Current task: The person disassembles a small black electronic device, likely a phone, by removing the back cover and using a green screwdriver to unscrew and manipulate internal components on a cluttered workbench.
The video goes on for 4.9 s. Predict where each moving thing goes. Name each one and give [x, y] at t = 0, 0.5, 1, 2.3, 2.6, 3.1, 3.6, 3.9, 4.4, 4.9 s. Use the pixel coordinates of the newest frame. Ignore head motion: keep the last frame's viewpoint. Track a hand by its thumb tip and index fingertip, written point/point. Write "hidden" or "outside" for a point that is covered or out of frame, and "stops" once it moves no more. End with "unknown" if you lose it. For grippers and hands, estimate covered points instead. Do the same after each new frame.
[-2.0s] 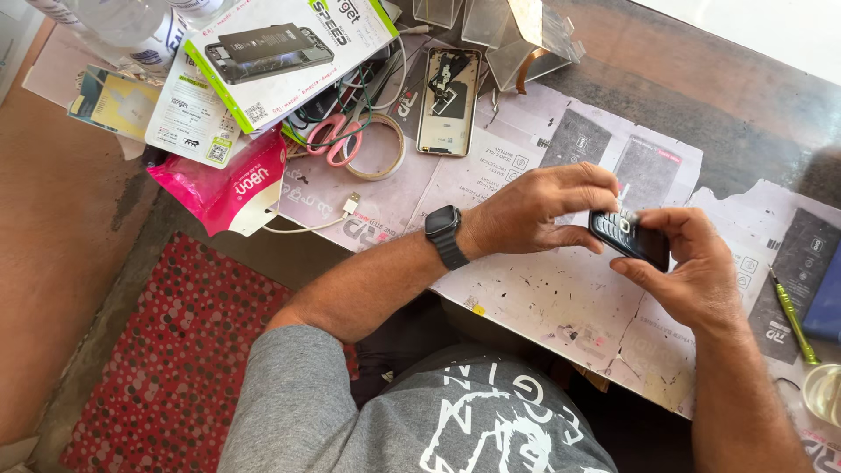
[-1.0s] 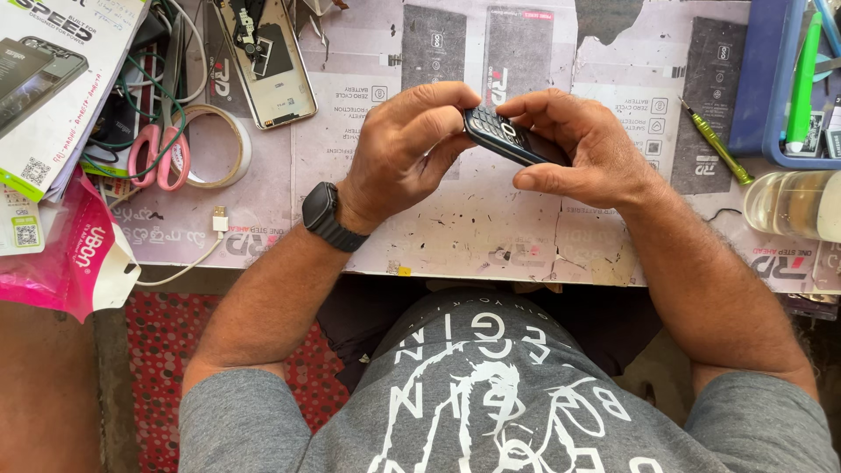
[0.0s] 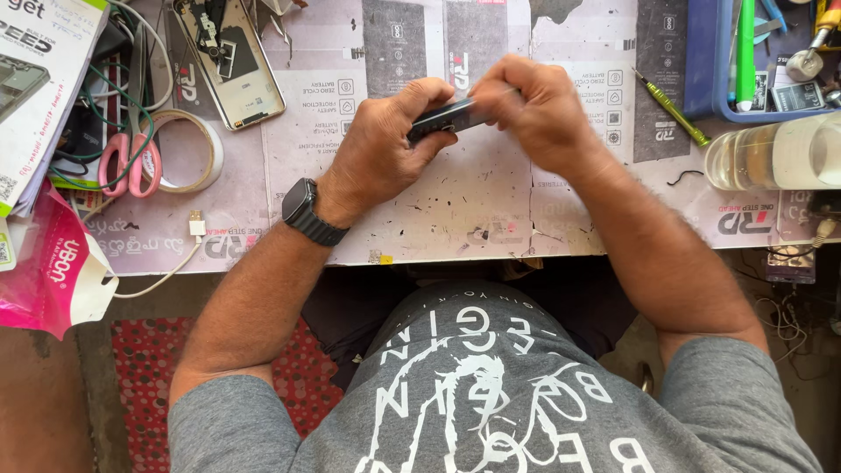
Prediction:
small keypad phone: [447, 118] [460, 128] [462, 162] [481, 119] [481, 100] [489, 102] [478, 111] [478, 114] [468, 118] [469, 121]
dark blue phone back cover: hidden hidden hidden [477, 121] [473, 104] [485, 107] [476, 113] [475, 116] [464, 120] [465, 124]
left hand: [460, 136]/[455, 92] [439, 113]/[484, 96] [458, 106]/[483, 109] [463, 67]/[450, 73] [446, 91]/[453, 59] [459, 94]/[453, 77] [455, 100]/[447, 75] [459, 109]/[445, 81] [460, 104]/[436, 87] [459, 105]/[435, 92]
right hand: [464, 112]/[476, 98] [533, 46]/[536, 16] [411, 151]/outside [501, 84]/[456, 111] [499, 100]/[449, 67] [503, 113]/[458, 68] [493, 118]/[452, 77] [489, 124]/[452, 78] [477, 122]/[445, 78] [479, 118]/[444, 82]

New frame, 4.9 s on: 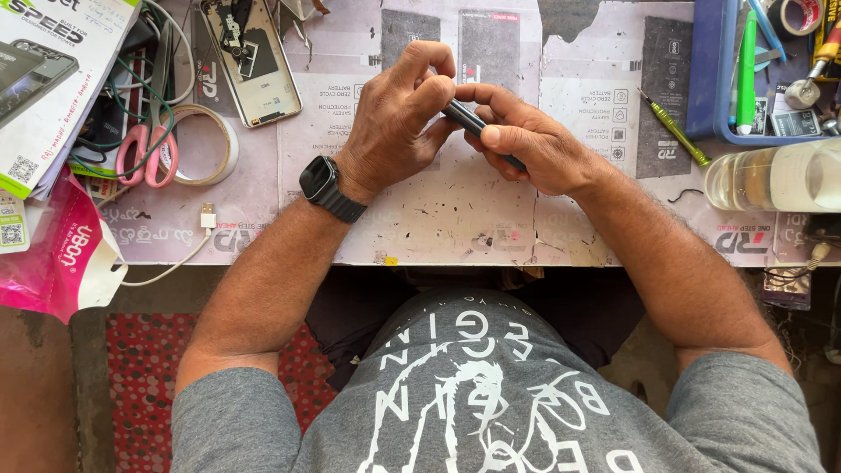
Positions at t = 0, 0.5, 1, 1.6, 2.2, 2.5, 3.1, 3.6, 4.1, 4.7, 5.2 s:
small keypad phone: [478, 130] [484, 109] [479, 106] [521, 72] [490, 102] [469, 129] [480, 138] [479, 89] [479, 90] [494, 96] [499, 103]
dark blue phone back cover: [474, 133] [479, 114] [470, 110] [472, 104] [360, 91] [360, 98] stops
black phone battery: hidden hidden hidden [518, 57] [489, 92] [460, 123] [492, 156] [481, 104] [479, 103] [488, 110] [493, 119]
green precision screwdriver: [674, 127] [674, 127] [674, 127] [674, 127] [674, 127] [674, 127] [626, 124] [584, 121] [646, 34] [585, 79] [589, 66]
left hand: [469, 114]/[446, 101] [469, 115]/[449, 76] [470, 109]/[455, 53] [443, 92]/[443, 49] [331, 38]/[346, 20] [347, 42]/[354, 13] [482, 123]/[492, 104] [461, 61]/[498, 54] [456, 47]/[505, 66] [481, 75]/[513, 69] [492, 75]/[514, 98]
right hand: [488, 126]/[455, 93] [499, 109]/[463, 76] [486, 116]/[471, 58] [550, 50]/[508, 47] [521, 128]/[479, 79] [500, 150]/[477, 100] [651, 118]/[668, 95] [582, 134]/[583, 115] [605, 51]/[576, 50] [527, 95]/[544, 80] [531, 89]/[543, 85]

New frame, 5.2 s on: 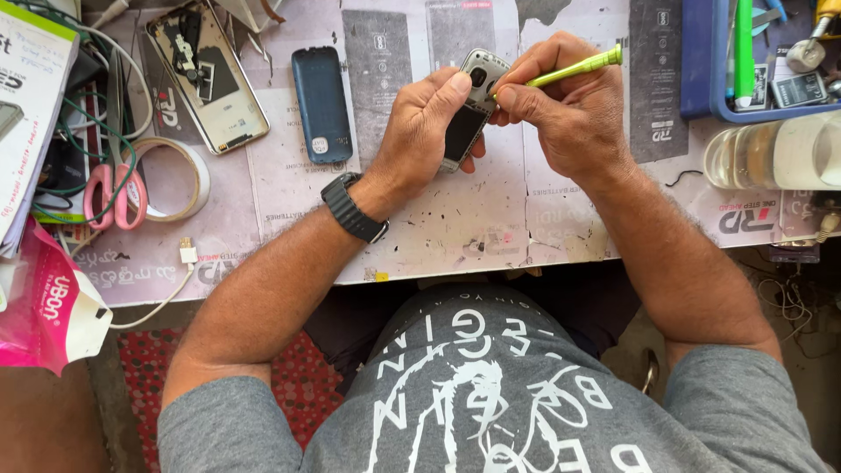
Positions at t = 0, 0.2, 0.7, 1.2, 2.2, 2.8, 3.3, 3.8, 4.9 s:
small keypad phone: [470, 109] [474, 108] [453, 97] [453, 98] [326, 45] [323, 15] [355, 29] [470, 158] [451, 167]
black phone battery: [463, 133] [466, 140] [452, 115] [463, 132] [370, 125] hidden hidden [279, 150] [279, 150]
green precision screwdriver: [559, 72] [543, 89] [566, 59] [509, 137] [384, 70] [430, 102] [356, 207] [556, 104] [506, 129]
left hand: [460, 82]/[487, 102] [461, 77]/[486, 97] [434, 62]/[469, 77] [418, 62]/[470, 73] outside/[346, 5] outside outside [451, 103]/[488, 146] [452, 204]/[434, 155]
right hand: [503, 94]/[515, 88] [492, 109]/[504, 103] [529, 76]/[523, 74] [452, 143]/[487, 127] [356, 107]/[375, 86] [409, 123]/[412, 109] [373, 196]/[360, 173] [515, 132]/[510, 107] [477, 159]/[488, 137]

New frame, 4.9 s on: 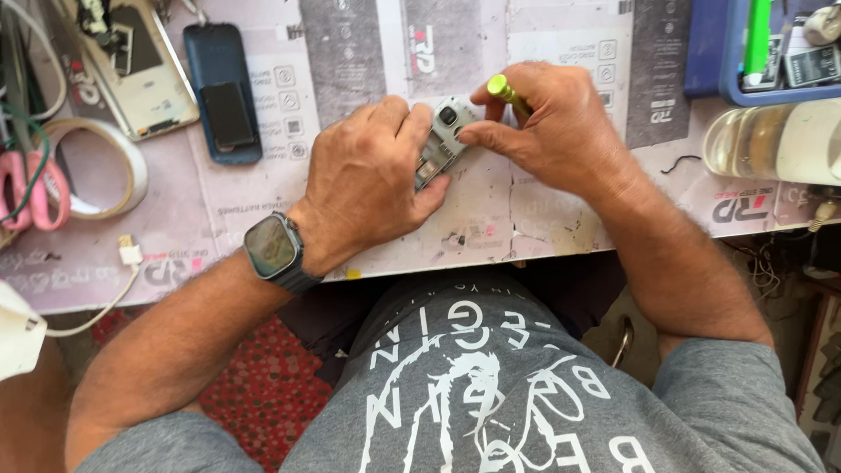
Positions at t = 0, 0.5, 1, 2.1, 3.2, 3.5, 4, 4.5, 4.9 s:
small keypad phone: [442, 139] [443, 143] [441, 145] [419, 164] stops
green precision screwdriver: [506, 95] [529, 70] [519, 75] [504, 65] [507, 64] [500, 72] [465, 109] [441, 114] [439, 112]
left hand: [441, 180]/[422, 124] [438, 181]/[422, 120] [436, 189]/[423, 125] [421, 115]/[407, 122] [376, 104]/[379, 115] [386, 106]/[386, 109] [374, 106]/[370, 114] [366, 94]/[365, 102] [361, 89]/[360, 103]
right hand: [469, 129]/[483, 102] [512, 85]/[542, 37] [504, 87]/[552, 35] [526, 57]/[549, 29] [540, 60]/[562, 37] [531, 71]/[559, 49] [458, 124]/[472, 102] [454, 121]/[461, 123] [453, 124]/[460, 126]

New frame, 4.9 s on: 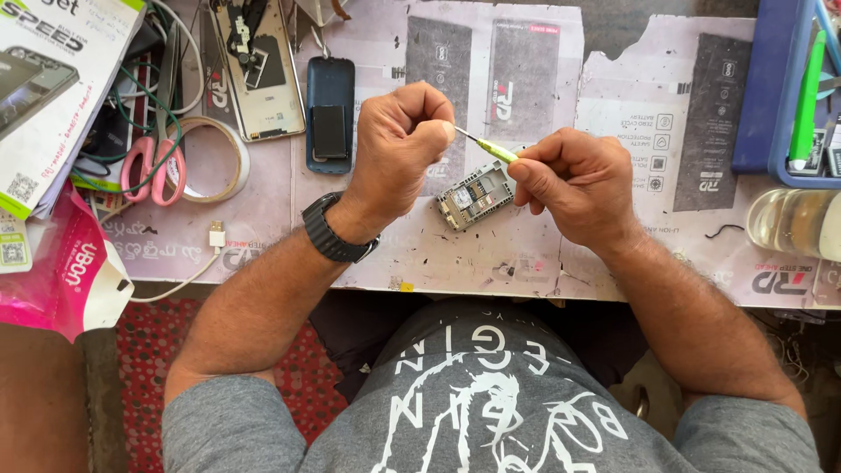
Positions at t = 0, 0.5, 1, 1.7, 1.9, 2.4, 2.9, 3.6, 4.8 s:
green precision screwdriver: [506, 155] [512, 153] [511, 157] [519, 154] [520, 155] [519, 159] [515, 164] [515, 162] [521, 168]
left hand: [446, 128]/[444, 139] [425, 119]/[425, 133] [453, 135]/[455, 133] [427, 115]/[430, 134] [436, 115]/[437, 132] [447, 137]/[447, 139] [443, 141]/[443, 147] [448, 144]/[450, 144] [452, 145]/[461, 145]
right hand: [517, 166]/[521, 169] [533, 161]/[528, 170] [531, 164]/[528, 172] [516, 169]/[538, 151] [517, 169]/[540, 151] [515, 172]/[537, 157] [513, 177]/[533, 165] [533, 167]/[527, 169] [512, 182]/[520, 153]

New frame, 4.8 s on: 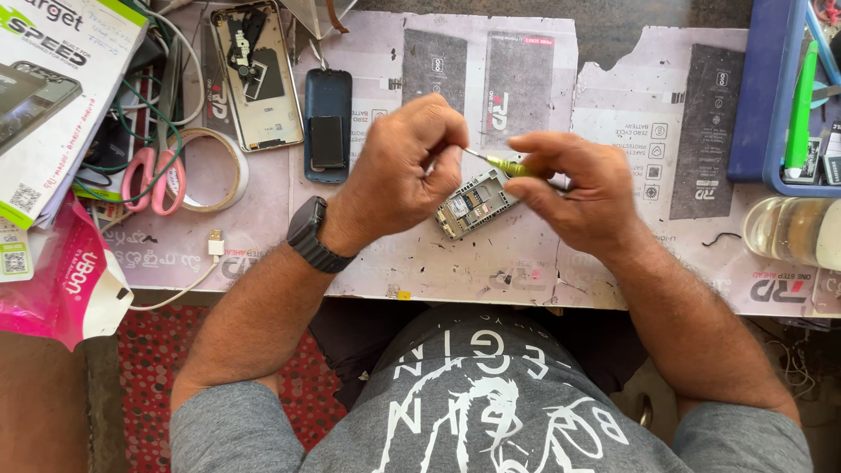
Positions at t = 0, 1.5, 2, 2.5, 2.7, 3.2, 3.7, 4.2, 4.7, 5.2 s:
green precision screwdriver: [516, 168] [509, 178] [507, 175] [506, 177] [505, 181] [496, 184] [496, 181] [496, 179] [497, 179] [491, 183]
left hand: [448, 147]/[457, 146] [459, 164]/[460, 168] [463, 159]/[469, 155] [464, 159]/[458, 165] [460, 169]/[457, 172] [457, 168]/[452, 176] [432, 152]/[429, 165] [457, 162]/[464, 165] [451, 163]/[452, 170] [458, 169]/[456, 171]
right hand: [508, 182]/[515, 154] [489, 189]/[503, 171] [490, 188]/[500, 169] [484, 183]/[500, 169] [485, 190]/[498, 173] [486, 196]/[496, 184] [497, 193]/[497, 187] [496, 190]/[494, 184] [493, 191]/[497, 184] [488, 194]/[494, 187]

